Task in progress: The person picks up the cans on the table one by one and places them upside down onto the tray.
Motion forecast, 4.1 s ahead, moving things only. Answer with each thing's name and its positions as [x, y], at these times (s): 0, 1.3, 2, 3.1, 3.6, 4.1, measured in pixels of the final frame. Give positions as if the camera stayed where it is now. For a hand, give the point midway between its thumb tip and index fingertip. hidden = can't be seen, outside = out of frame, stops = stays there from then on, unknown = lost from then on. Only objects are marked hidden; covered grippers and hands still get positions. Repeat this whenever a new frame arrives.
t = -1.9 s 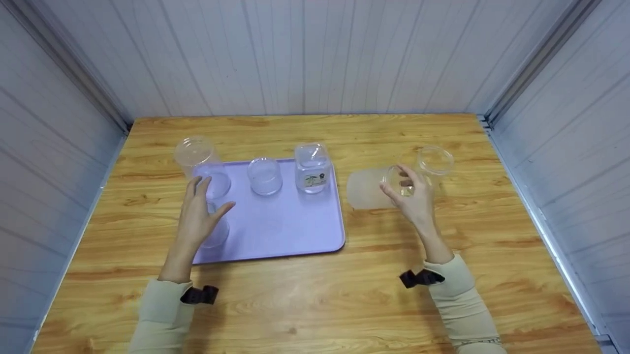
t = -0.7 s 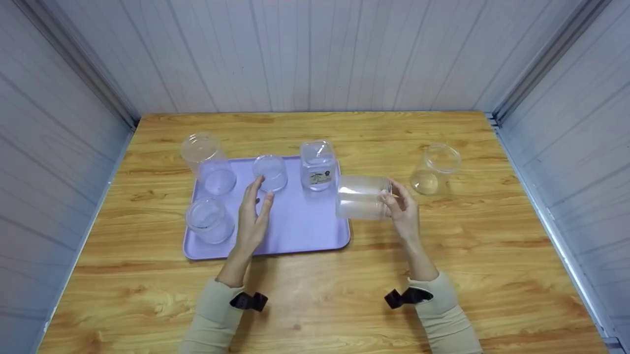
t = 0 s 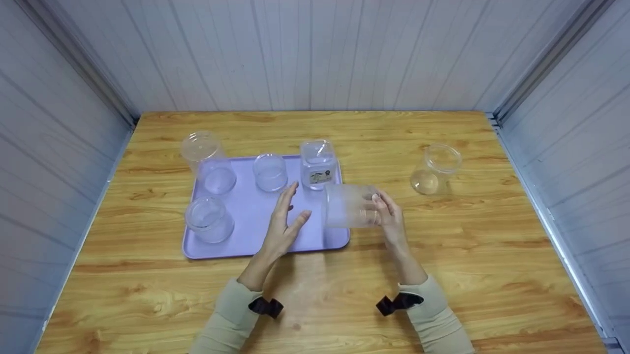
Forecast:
frosted plastic jar: [351, 206] [328, 212] [313, 213] [284, 215] [274, 214] [270, 213]
left hand: [299, 195] [314, 201] [304, 201] [282, 201] stops
right hand: [369, 190] [351, 195] [357, 193] [393, 163] [415, 152] [431, 146]

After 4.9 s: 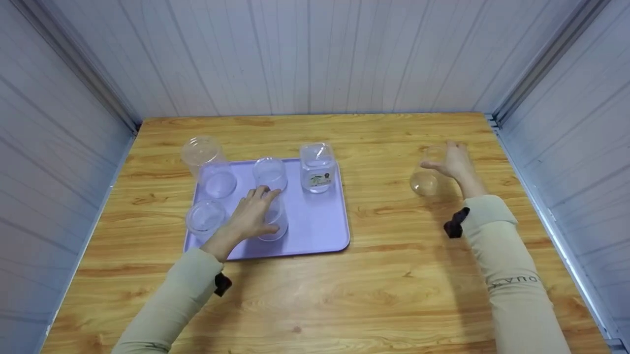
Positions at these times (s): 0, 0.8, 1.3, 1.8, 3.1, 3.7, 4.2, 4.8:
tall clear plastic jar: [434, 171] [435, 170] [434, 166] [426, 157] [412, 157] [394, 166] [372, 175] [352, 185]
left hand: [276, 207] [279, 208] [278, 193] [280, 184] [276, 172] [282, 170] [287, 168] [305, 176]
right hand: [432, 148] [431, 151] [432, 146] [430, 140] [425, 147] [413, 158] [394, 166] [381, 173]

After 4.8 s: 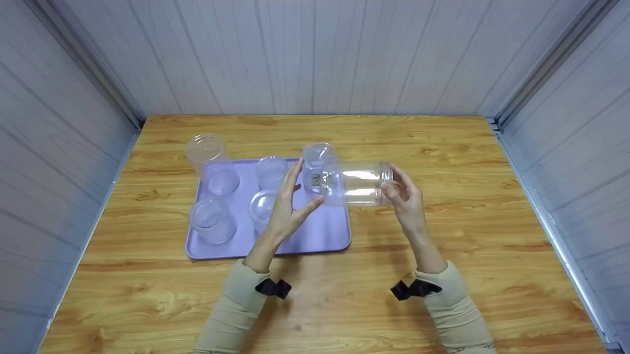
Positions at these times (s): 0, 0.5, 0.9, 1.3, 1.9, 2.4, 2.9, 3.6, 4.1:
tall clear plastic jar: [355, 185] [349, 192] [345, 196] [342, 197] [333, 196] [328, 200] [325, 206] [322, 207] [320, 208]
left hand: [309, 175] [317, 184] [318, 188] [316, 190] [316, 187] [323, 190] [327, 194] [332, 198] [332, 199]
right hand: [384, 173] [375, 180] [370, 185] [368, 187] [368, 184] [371, 187] [370, 187] [376, 180] [380, 170]

